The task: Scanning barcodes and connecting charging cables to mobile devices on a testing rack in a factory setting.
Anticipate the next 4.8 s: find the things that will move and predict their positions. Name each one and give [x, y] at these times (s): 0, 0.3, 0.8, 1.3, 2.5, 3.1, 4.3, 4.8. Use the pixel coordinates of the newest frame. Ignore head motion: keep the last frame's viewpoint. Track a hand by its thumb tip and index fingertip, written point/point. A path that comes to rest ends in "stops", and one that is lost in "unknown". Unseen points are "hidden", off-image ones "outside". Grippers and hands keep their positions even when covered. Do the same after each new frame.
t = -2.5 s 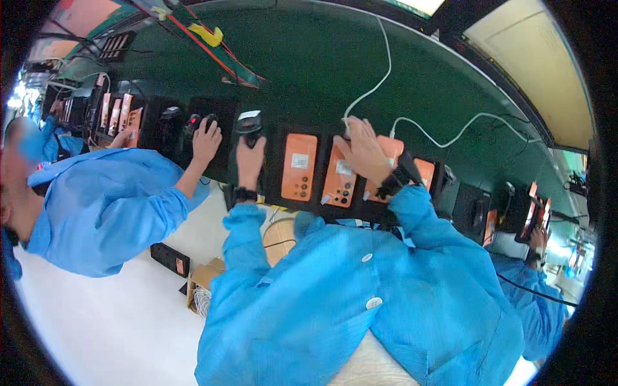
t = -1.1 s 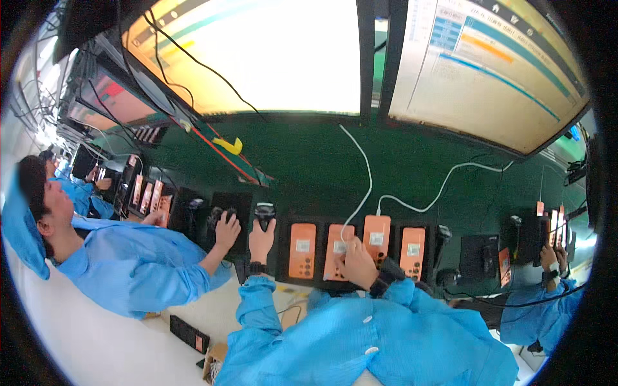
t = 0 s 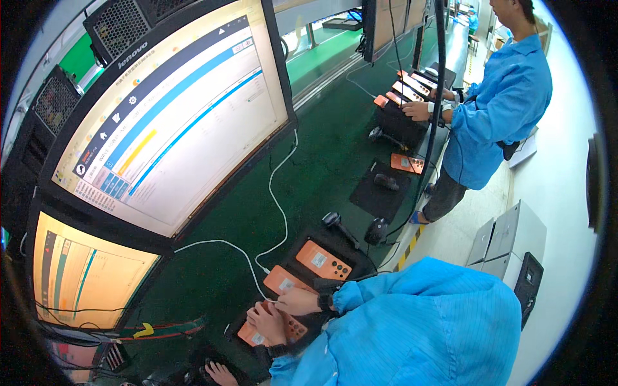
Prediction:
white charging cable: [237, 248] [231, 242] [237, 254] [241, 258] [224, 250] stops
orange smartphone: [288, 325] [287, 326] [275, 331] [283, 332] [269, 315] [263, 312] stops
left hand: [269, 305]/[259, 304] [274, 305]/[260, 307] [255, 332]/[242, 329] [293, 319]/[264, 324] [286, 331]/[270, 334] [440, 193]/[435, 193] [417, 96]/[406, 91] [427, 179]/[424, 174]
right hand: [279, 309]/[282, 305] [280, 308]/[284, 307] [259, 325]/[259, 323] [270, 330]/[268, 329] [346, 294]/[341, 292] [463, 228]/[459, 227] [486, 246]/[482, 251] [465, 218]/[461, 218]

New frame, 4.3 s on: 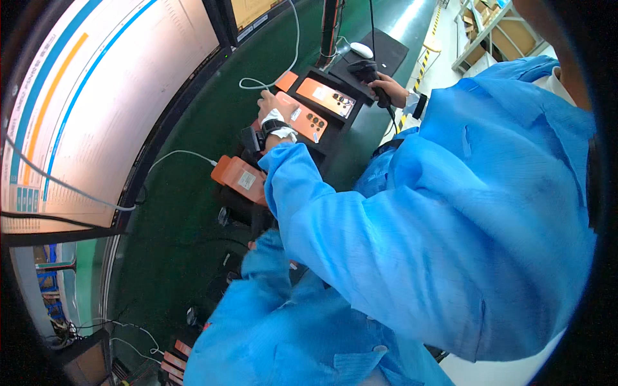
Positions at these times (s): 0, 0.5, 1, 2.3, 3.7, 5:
left hand: [300, 141]/[280, 134] [285, 299]/[281, 293] [317, 357]/[316, 357] [234, 373]/[230, 369] [183, 375]/[182, 376] [180, 372]/[184, 373]
right hand: [387, 318]/[385, 317] [376, 270]/[373, 267] [328, 292]/[333, 291] [232, 355]/[232, 350] [206, 332]/[207, 322] [208, 325]/[208, 315]

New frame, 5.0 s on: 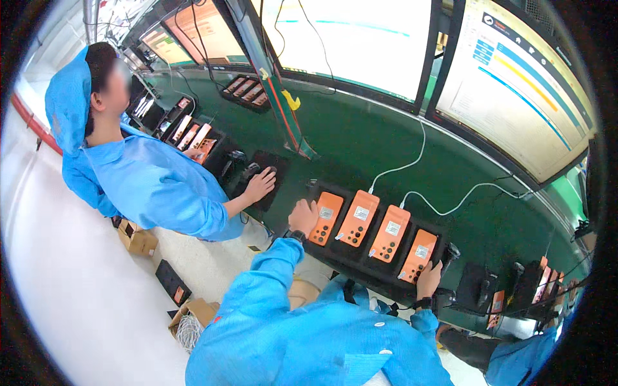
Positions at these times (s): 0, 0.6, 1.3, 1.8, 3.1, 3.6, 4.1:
left hand: [314, 202]/[306, 206] [310, 203]/[301, 206] [306, 202]/[297, 206] [302, 197]/[290, 196] [313, 200]/[304, 204] stops
right hand: [431, 262]/[440, 261] [428, 261]/[436, 258] [425, 260]/[428, 258] [419, 258]/[428, 257] [429, 263]/[439, 260] stops

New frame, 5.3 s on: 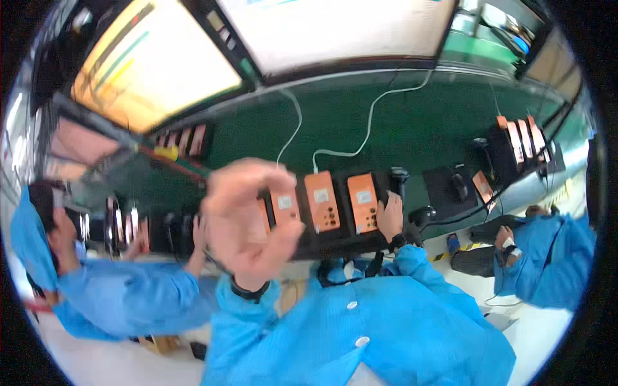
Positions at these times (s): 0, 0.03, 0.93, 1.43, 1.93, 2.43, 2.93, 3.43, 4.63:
white charging cable: [371, 118] [371, 118] [371, 118] [371, 118] [371, 128] [371, 130] [372, 134] [387, 115] [387, 115]
orange smartphone: [323, 201] [323, 201] [323, 201] [323, 201] [320, 203] [321, 211] stops
left hand: [288, 225]/[271, 197] [287, 254]/[252, 207] [312, 283]/[263, 220] [217, 271]/[153, 213] [158, 215]/[122, 195] [259, 217]/[253, 213] [277, 200]/[264, 192] [289, 201]/[273, 189] [262, 195]/[262, 194]
right hand: [380, 206]/[388, 194] [379, 204]/[387, 192] [379, 206]/[387, 194] [370, 209]/[374, 192] [317, 177]/[322, 165] [312, 182]/[317, 185] [318, 179]/[324, 177] [301, 180]/[306, 175] [286, 207]/[289, 203]

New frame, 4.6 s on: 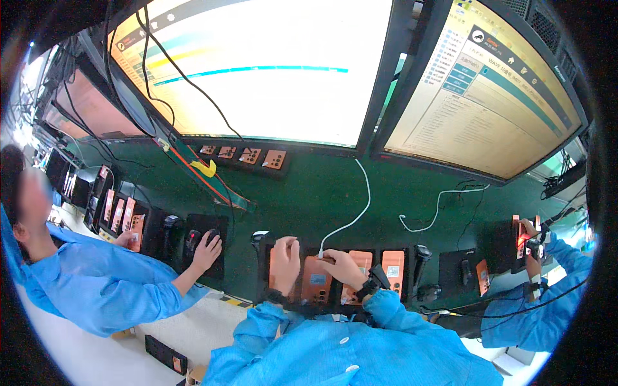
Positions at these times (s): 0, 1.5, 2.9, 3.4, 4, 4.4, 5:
white charging cable: [364, 208] [364, 208] [364, 208] [358, 191] [372, 184] [359, 199] [356, 207]
black tray of orange phones: [241, 156] hidden [338, 285] [332, 288] [335, 287] [335, 287] [338, 280]
orange smartphone: [208, 150] hidden [272, 279] [275, 291] [278, 289] [277, 288] [281, 265]
orange smartphone: [274, 159] hidden [403, 285] [400, 276] [396, 266] [394, 274] [398, 280]
left hand: [298, 244]/[295, 241] [277, 184]/[273, 181] [238, 301]/[253, 291] [262, 303]/[259, 304] [265, 299]/[260, 302] [264, 300]/[258, 303] [287, 280]/[290, 272]
right hand: [318, 262]/[320, 257] [355, 257]/[355, 244] [426, 277]/[419, 259] [329, 233]/[335, 231] [329, 221]/[332, 224] [318, 251]/[324, 250] [305, 266]/[303, 257]

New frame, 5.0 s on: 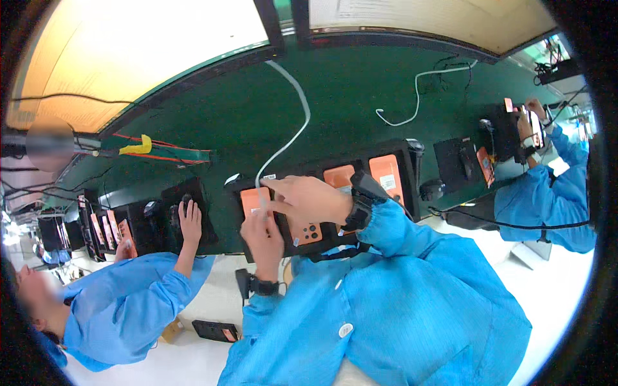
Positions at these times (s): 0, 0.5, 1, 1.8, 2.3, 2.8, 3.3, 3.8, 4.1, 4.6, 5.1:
white charging cable: [307, 118] [292, 116] stops
white charging cable: [417, 89] [417, 89] [417, 89] [417, 89] [417, 89] [408, 84] [448, 102] [447, 115] [452, 126] [454, 131] [430, 107]
black barcode scanner: [415, 152] [412, 149] [419, 190] [424, 187] [422, 140] stops
orange smartphone: [256, 207] [259, 220] stops
orange smartphone: [387, 179] [387, 179] [387, 179] [387, 179] [387, 179] [396, 191] [403, 194] [405, 200] [401, 202] [405, 203] [393, 188]
left hand: [269, 220]/[268, 211] [388, 174]/[379, 143] [391, 176]/[387, 148] [385, 179]/[384, 156] [386, 169]/[371, 156] [400, 173]/[388, 160] [402, 171]/[398, 168] [404, 186]/[401, 184] [406, 198]/[402, 189] [406, 201]/[401, 189] [355, 201]/[343, 187]
right hand: [276, 202]/[272, 192] [407, 159]/[407, 161] [414, 212]/[417, 210] [421, 210]/[423, 210] [421, 145]/[428, 135] [376, 113]/[374, 111] [431, 149]/[427, 144] [417, 178]/[410, 176] [416, 182]/[412, 178] [414, 190]/[413, 183] [392, 166]/[390, 155]

